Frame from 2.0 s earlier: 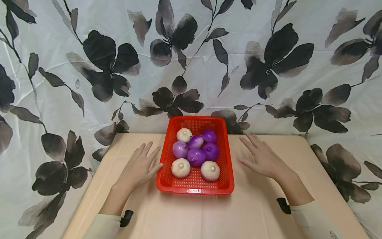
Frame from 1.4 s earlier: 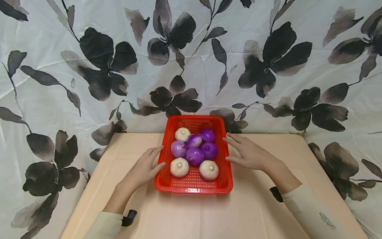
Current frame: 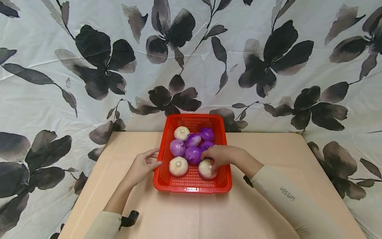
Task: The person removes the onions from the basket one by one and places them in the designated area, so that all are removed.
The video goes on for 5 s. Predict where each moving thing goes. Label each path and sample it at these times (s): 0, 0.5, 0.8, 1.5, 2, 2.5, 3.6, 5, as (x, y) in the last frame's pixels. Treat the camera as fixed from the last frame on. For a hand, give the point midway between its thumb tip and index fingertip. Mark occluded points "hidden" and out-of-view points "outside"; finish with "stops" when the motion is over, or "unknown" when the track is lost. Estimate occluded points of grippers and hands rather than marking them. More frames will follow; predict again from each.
white onion: (207, 169) (206, 173) (204, 175) (203, 173) (212, 156) (235, 140) (238, 137) (234, 141)
right hand: (205, 168) (204, 175) (202, 178) (201, 176) (210, 158) (235, 141) (240, 135) (237, 137)

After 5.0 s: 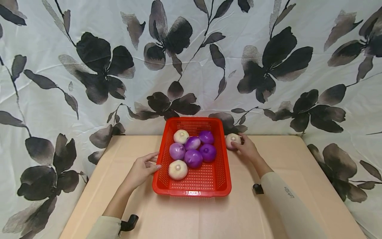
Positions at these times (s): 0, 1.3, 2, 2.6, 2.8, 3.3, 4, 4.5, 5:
purple onion: (193, 159) (193, 159) (193, 159) (193, 159) (192, 158) (191, 160) (192, 160) (195, 155) (210, 148)
right hand: (235, 138) (231, 131) (204, 141) (190, 155) (189, 157) (187, 162) (189, 163) (192, 157) (208, 148)

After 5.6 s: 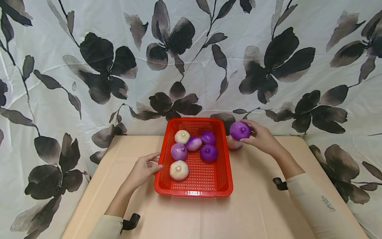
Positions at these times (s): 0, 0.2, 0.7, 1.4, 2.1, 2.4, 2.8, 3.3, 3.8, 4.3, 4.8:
purple onion: (240, 131) (245, 130) (252, 133) (253, 140) (254, 142) stops
right hand: (240, 131) (245, 130) (253, 132) (256, 138) (257, 140) (256, 140) (256, 141) (256, 140) (257, 140) (261, 134) (248, 129)

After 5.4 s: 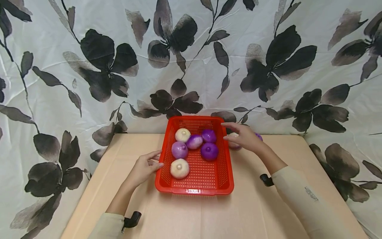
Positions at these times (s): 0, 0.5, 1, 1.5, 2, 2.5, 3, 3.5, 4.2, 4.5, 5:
white onion: (180, 169) (180, 169) (180, 169) (180, 169) (178, 170) (178, 178) (181, 177) (189, 166) (207, 153) (221, 146) (248, 134)
right hand: (222, 132) (201, 145) (186, 157) (177, 167) (174, 171) (173, 178) (176, 178) (185, 168) (206, 153) (222, 146) (250, 133)

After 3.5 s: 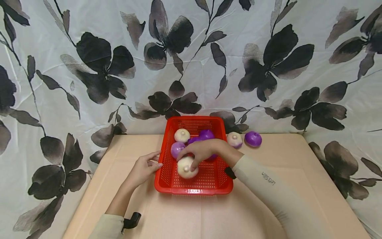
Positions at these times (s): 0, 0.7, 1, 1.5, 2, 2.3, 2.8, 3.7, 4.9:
white onion: (187, 167) (205, 154) (220, 147) (246, 135) (264, 129) (268, 131) (273, 135) (272, 141) (271, 141)
right hand: (183, 169) (204, 154) (220, 147) (248, 134) (267, 126) (272, 127) (278, 133) (279, 139) (278, 137)

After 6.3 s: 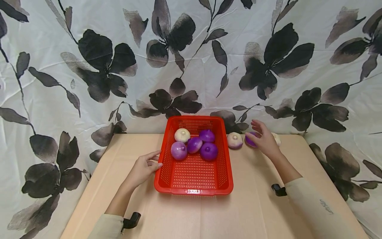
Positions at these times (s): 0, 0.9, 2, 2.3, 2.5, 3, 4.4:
right hand: (249, 127) (208, 132) (202, 147) (203, 152) stops

